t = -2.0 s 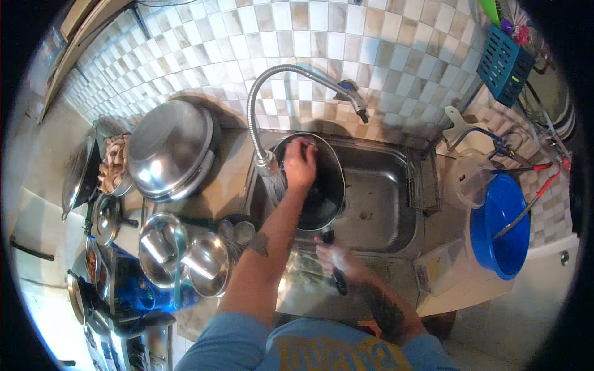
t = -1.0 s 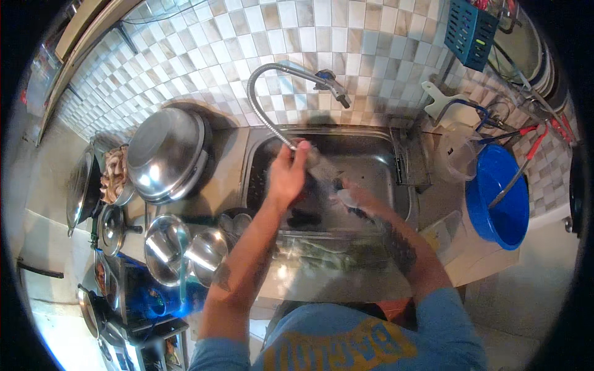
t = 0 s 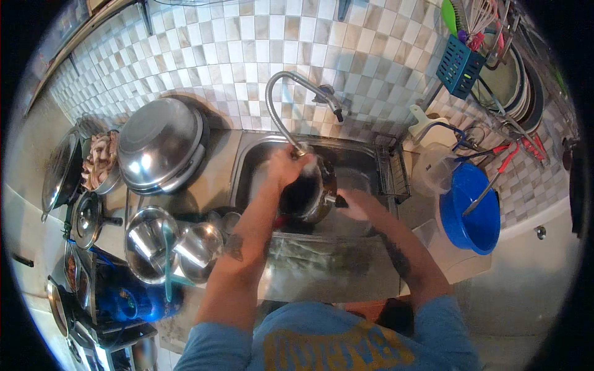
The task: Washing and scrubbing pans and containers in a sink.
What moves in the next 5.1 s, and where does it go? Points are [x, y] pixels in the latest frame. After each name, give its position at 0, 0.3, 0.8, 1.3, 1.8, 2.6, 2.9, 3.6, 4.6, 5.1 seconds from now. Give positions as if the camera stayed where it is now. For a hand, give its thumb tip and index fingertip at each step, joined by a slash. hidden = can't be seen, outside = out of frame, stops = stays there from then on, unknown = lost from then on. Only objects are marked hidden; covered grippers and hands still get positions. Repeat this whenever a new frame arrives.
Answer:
dark frying pan with black handle: [305, 191] [311, 197] [315, 191] [317, 183] [305, 189] [314, 200] [288, 182] [306, 178] [309, 188] [322, 174]
flexible metal faucet with spray head: [305, 157] [321, 152] [311, 157] [312, 155] [309, 151] [323, 159] [333, 153] [269, 160] stops
left hand: [306, 156]/[297, 153] [318, 158]/[308, 153] [316, 163]/[310, 157] [314, 163]/[303, 156] [315, 158]/[303, 151] [330, 163]/[316, 161] [345, 158]/[327, 155] [293, 191]/[286, 178] [292, 171]/[293, 158] [262, 181]/[261, 175]
right hand: [340, 211]/[339, 195] [341, 217]/[340, 202] [342, 218]/[348, 206] [328, 229]/[321, 226] [325, 232]/[317, 232] [340, 168]/[325, 167] [322, 186]/[316, 182] [340, 229]/[343, 219] [341, 258]/[334, 252] [354, 235]/[359, 215]

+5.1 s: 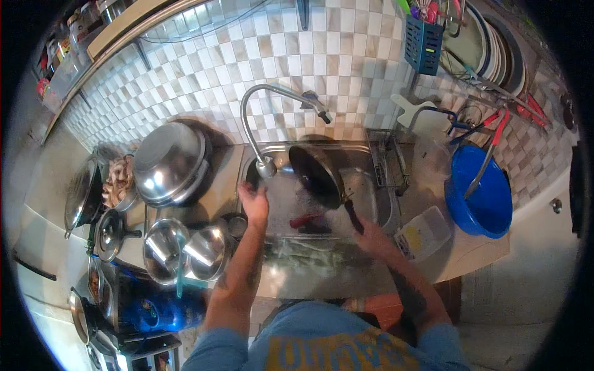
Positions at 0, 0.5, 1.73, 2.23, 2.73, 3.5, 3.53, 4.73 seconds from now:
dark frying pan with black handle: [316, 176] [307, 186] [314, 210] [102, 245] [168, 318] [177, 257] [176, 253] hidden
flexible metal faucet with spray head: [265, 167] [298, 159] [272, 164] stops
left hand: [263, 189]/[263, 184] [296, 157]/[288, 157] [321, 263]/[323, 255] [184, 335]/[175, 324] [199, 345]/[206, 347] [192, 287]/[200, 292] [189, 281]/[198, 285] [219, 277]/[217, 275]
right hand: [354, 231]/[356, 211] [361, 240]/[360, 215] [333, 123]/[326, 121] [341, 166]/[339, 159] [336, 216]/[334, 206] [320, 234]/[320, 226] [319, 236]/[319, 228] [297, 241]/[295, 235]

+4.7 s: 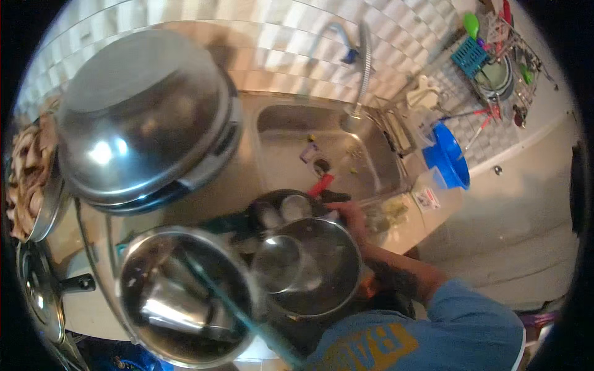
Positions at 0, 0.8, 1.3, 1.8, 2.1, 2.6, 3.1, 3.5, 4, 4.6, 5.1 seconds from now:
red-handled knife: [325, 182] [316, 176] [321, 160] [312, 155] [305, 154] [299, 157] [303, 150] [296, 146] [324, 164] hidden hidden
left hand: [226, 293]/[217, 292] [370, 275]/[356, 275] [314, 149]/[304, 148] [307, 139]/[299, 135] [295, 136]/[291, 136] [289, 136]/[285, 148] [290, 117]/[291, 134] [277, 103]/[275, 133] [316, 148]/[313, 153] unknown
right hand: [339, 214]/[332, 207] [322, 180]/[315, 175] [340, 106]/[332, 106] [314, 154]/[300, 161] [322, 158]/[314, 169] [313, 134]/[307, 137] [321, 157]/[313, 157] [332, 168]/[327, 163] [304, 174]/[296, 170] [346, 168]/[343, 152] [356, 203]/[349, 183]

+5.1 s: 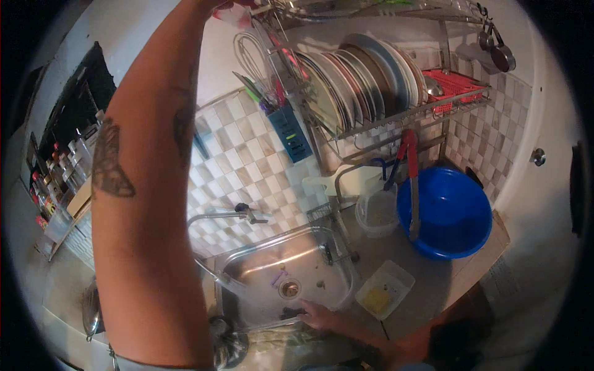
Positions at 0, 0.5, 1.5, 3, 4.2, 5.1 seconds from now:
dark scouring pad: [292, 313] [307, 305] [295, 311] [295, 311] [315, 223] hidden
small green-yellow food scraps: hidden hidden hidden [255, 295] [258, 299] [277, 292]
left hand: outside [332, 227]/[327, 224] [274, 306]/[272, 308] [247, 289]/[250, 286] [255, 288]/[255, 288] [277, 288]/[278, 285]
right hand: [299, 316]/[300, 299] [314, 307]/[318, 301] [286, 264]/[285, 261] [319, 290]/[319, 282] [315, 227]/[320, 220] [303, 295]/[304, 291]

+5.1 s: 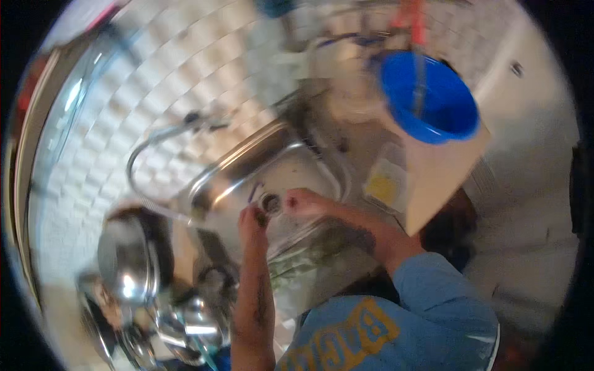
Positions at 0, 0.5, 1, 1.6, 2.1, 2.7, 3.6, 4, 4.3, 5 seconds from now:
flexible metal faucet with spray head: [190, 221] [190, 221] [190, 221] [190, 221] [190, 221] [190, 221] [178, 154] [177, 146] [178, 151] [180, 164]
purple plastic clip: [254, 190] [254, 190] [254, 190] [254, 190] [258, 193] [195, 241] [139, 117] [151, 112] [144, 121] [144, 138]
small green-yellow food scraps: [259, 216] [384, 256] hidden hidden hidden hidden hidden hidden hidden hidden
left hand: [258, 211]/[257, 208] [387, 252]/[387, 246] [391, 263]/[394, 259] [298, 196]/[305, 200] [257, 202]/[251, 199] [198, 235]/[205, 233] [128, 127]/[133, 124] [138, 124]/[144, 115] [141, 137]/[144, 127] [143, 157]/[147, 146]
right hand: [289, 211]/[288, 205] [397, 247]/[389, 250] [399, 345]/[400, 343] [418, 271]/[418, 270] [361, 265]/[352, 259] [236, 229]/[234, 228] [180, 134]/[180, 141] [174, 120]/[176, 140] [169, 123]/[179, 146] [178, 146]/[179, 162]

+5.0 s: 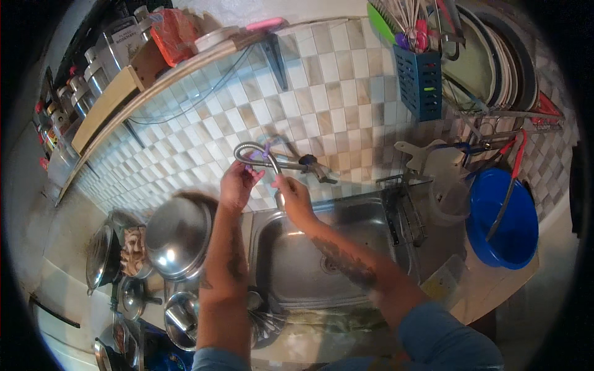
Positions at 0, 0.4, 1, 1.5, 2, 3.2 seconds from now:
green dishcloth: [339, 322] [339, 322] [339, 322] [337, 316] [340, 314] [335, 348]
left hand: [246, 165]/[253, 158] [303, 222]/[304, 222] [281, 263]/[289, 259] [300, 313]/[304, 307] [314, 312]/[309, 298] [292, 359]/[298, 349]
right hand: [285, 177]/[276, 188] [333, 185]/[332, 185] [323, 255]/[320, 249] [376, 311]/[373, 303] [382, 306]/[382, 299] [381, 350]/[377, 336]

